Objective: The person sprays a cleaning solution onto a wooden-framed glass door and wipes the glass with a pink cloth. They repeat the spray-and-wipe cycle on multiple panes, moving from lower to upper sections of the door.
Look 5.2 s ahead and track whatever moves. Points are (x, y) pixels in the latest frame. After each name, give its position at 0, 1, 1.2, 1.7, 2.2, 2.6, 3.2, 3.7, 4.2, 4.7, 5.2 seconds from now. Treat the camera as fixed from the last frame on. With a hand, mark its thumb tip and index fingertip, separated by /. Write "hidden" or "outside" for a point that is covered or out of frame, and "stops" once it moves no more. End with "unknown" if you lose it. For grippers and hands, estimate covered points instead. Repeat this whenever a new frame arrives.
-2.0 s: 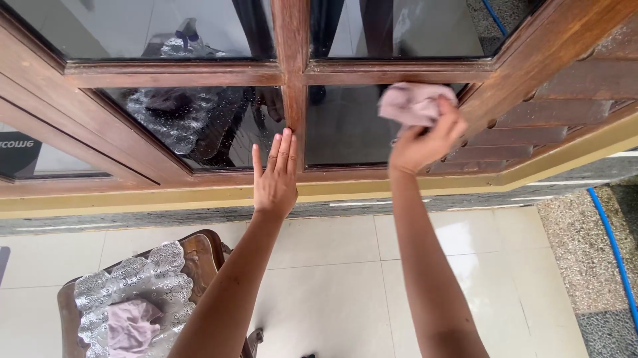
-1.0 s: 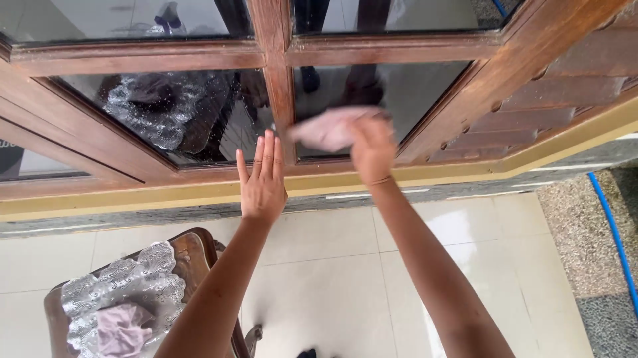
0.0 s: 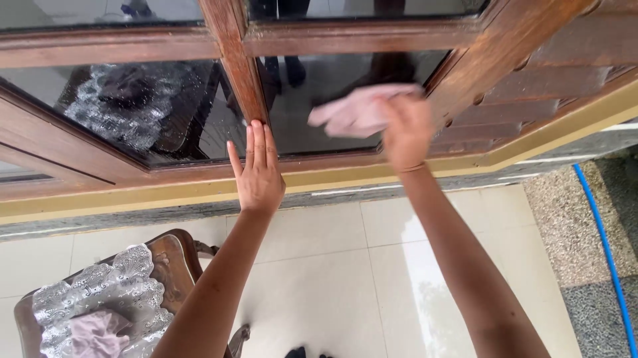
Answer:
pink wiping cloth: (361, 109) (391, 84) (378, 95) (300, 163) (272, 113) (353, 96) (335, 147) (251, 263) (261, 96) (187, 141) (215, 130)
left hand: (267, 162)/(261, 125) (268, 159)/(262, 122) (267, 161)/(263, 123) (260, 164)/(265, 127) (250, 162)/(241, 124) (265, 164)/(270, 126) (278, 176)/(276, 136) (226, 255)/(221, 238) (83, 158)/(24, 108) (101, 137)/(60, 90) (106, 149)/(77, 113)
right hand: (384, 115)/(378, 101) (415, 80)/(424, 65) (399, 106)/(403, 85) (307, 167)/(300, 158) (288, 119)/(280, 104) (365, 104)/(358, 84) (358, 151)/(347, 135) (250, 254)/(245, 248) (265, 138)/(266, 107) (181, 149)/(186, 143) (212, 140)/(222, 140)

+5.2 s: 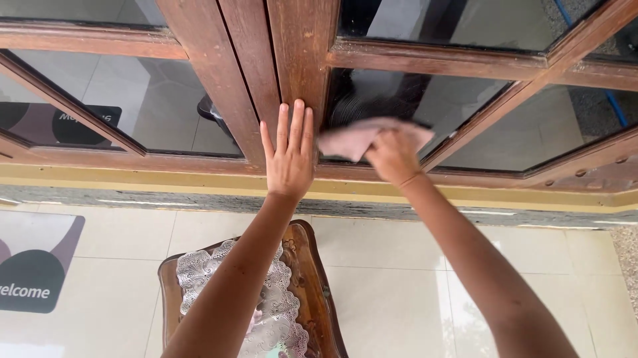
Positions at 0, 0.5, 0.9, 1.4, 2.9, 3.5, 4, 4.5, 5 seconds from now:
pink wiping cloth: (369, 138) (387, 131) (351, 141) (359, 159) (348, 158) (350, 164) (379, 166) (404, 168) (362, 159)
left hand: (307, 142)/(304, 108) (299, 148)/(303, 111) (298, 157)/(303, 118) (283, 143)/(283, 104) (304, 147)/(298, 106) (289, 155)/(302, 110) stops
right hand: (364, 147)/(372, 148) (386, 147)/(389, 144) (348, 153)/(337, 143) (364, 169)/(353, 159) (357, 165)/(344, 158) (363, 171)/(348, 161) (383, 173)/(376, 167) (402, 165)/(400, 160) (365, 163)/(358, 157)

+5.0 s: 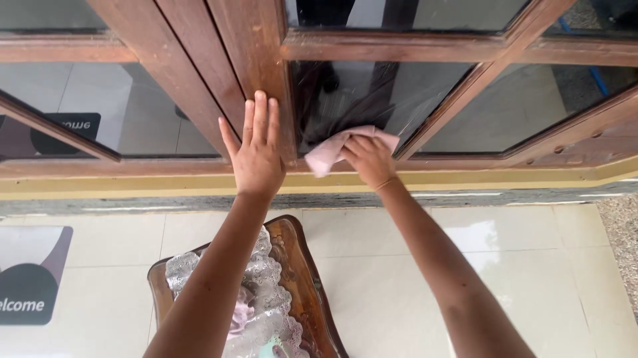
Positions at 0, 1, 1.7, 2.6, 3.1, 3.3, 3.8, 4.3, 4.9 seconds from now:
pink wiping cloth: (344, 147) (406, 143) (397, 146) (472, 85) (315, 106) (323, 157) (392, 93) (404, 115) (324, 167)
left hand: (269, 146)/(271, 98) (278, 149)/(277, 101) (279, 152)/(279, 103) (280, 159)/(280, 103) (277, 148)/(275, 112) (273, 147)/(275, 104) (274, 156)/(270, 109) (272, 158)/(269, 106) (280, 156)/(269, 103)
right hand: (348, 151)/(340, 146) (397, 153)/(397, 151) (400, 157)/(400, 133) (435, 96)/(460, 84) (317, 125)/(309, 110) (318, 168)/(311, 162) (397, 107)/(392, 86) (401, 123)/(395, 112) (330, 173)/(323, 166)

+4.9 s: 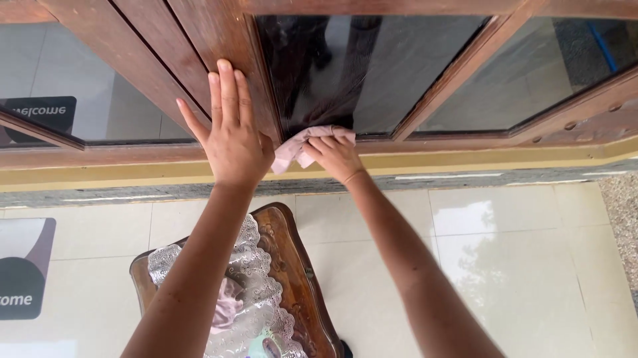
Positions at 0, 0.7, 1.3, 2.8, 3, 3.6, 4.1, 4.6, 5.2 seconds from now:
pink wiping cloth: (309, 145) (358, 141) (307, 205) (279, 293) (361, 235) hidden hidden hidden hidden
spray bottle with purple nozzle: (264, 346) (264, 346) (264, 346) outside (409, 357) hidden hidden hidden hidden
left hand: (253, 132)/(234, 69) (274, 166)/(271, 113) (296, 235)/(291, 182) (259, 314)/(256, 296) (331, 264)/(326, 238) unknown
right hand: (315, 152)/(307, 144) (359, 141)/(351, 133) (321, 217)/(314, 204) (292, 355)/(303, 337) (404, 341)/(439, 293) unknown

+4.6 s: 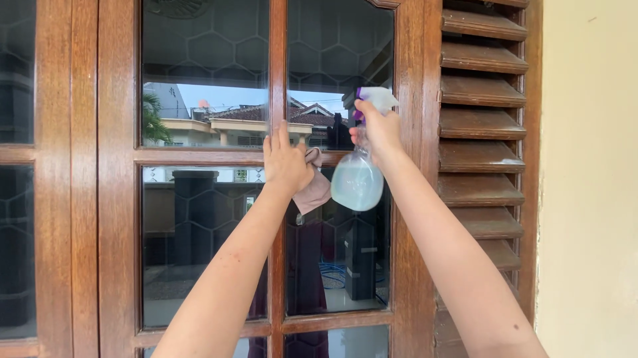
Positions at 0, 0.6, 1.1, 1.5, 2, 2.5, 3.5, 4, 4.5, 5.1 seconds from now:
pink wiping cloth: (312, 187) (295, 198) (295, 200) (300, 205) (290, 211) (167, 205) (160, 214) (186, 193) outside hidden
spray bottle with purple nozzle: (361, 159) (338, 124) (345, 121) (379, 147) (390, 159) (248, 146) (211, 149) (236, 169) outside hidden
left hand: (307, 163)/(301, 150) (298, 168)/(293, 158) (302, 168)/(294, 160) (301, 179)/(295, 170) (295, 191)/(286, 181) (167, 168)/(167, 161) (165, 179)/(162, 172) (176, 175)/(177, 157) unknown
right hand: (358, 102)/(360, 109) (334, 62)/(337, 75) (340, 63)/(343, 81) (365, 90)/(370, 101) (370, 102)/(379, 115) (226, 78)/(238, 93) (175, 81)/(196, 104) (218, 102)/(234, 111) outside unknown

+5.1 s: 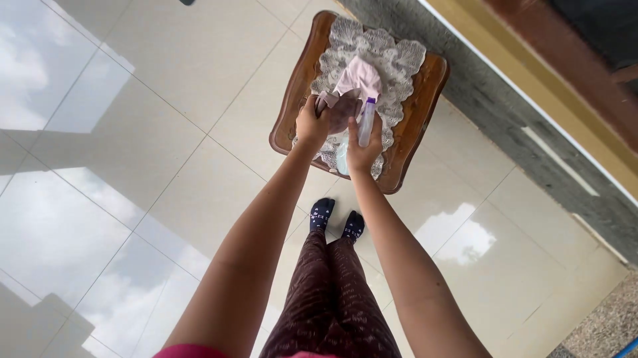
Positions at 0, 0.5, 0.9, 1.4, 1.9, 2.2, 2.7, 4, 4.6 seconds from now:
pink wiping cloth: (341, 109) (345, 111) (349, 108) outside hidden hidden hidden hidden hidden
spray bottle with purple nozzle: (359, 134) (364, 149) (363, 153) (363, 153) hidden hidden hidden hidden hidden
left hand: (326, 108)/(320, 99) (337, 114)/(331, 105) (348, 116)/(338, 107) outside unknown
right hand: (351, 118)/(367, 109) (349, 143)/(375, 134) (370, 163)/(402, 134) outside unknown

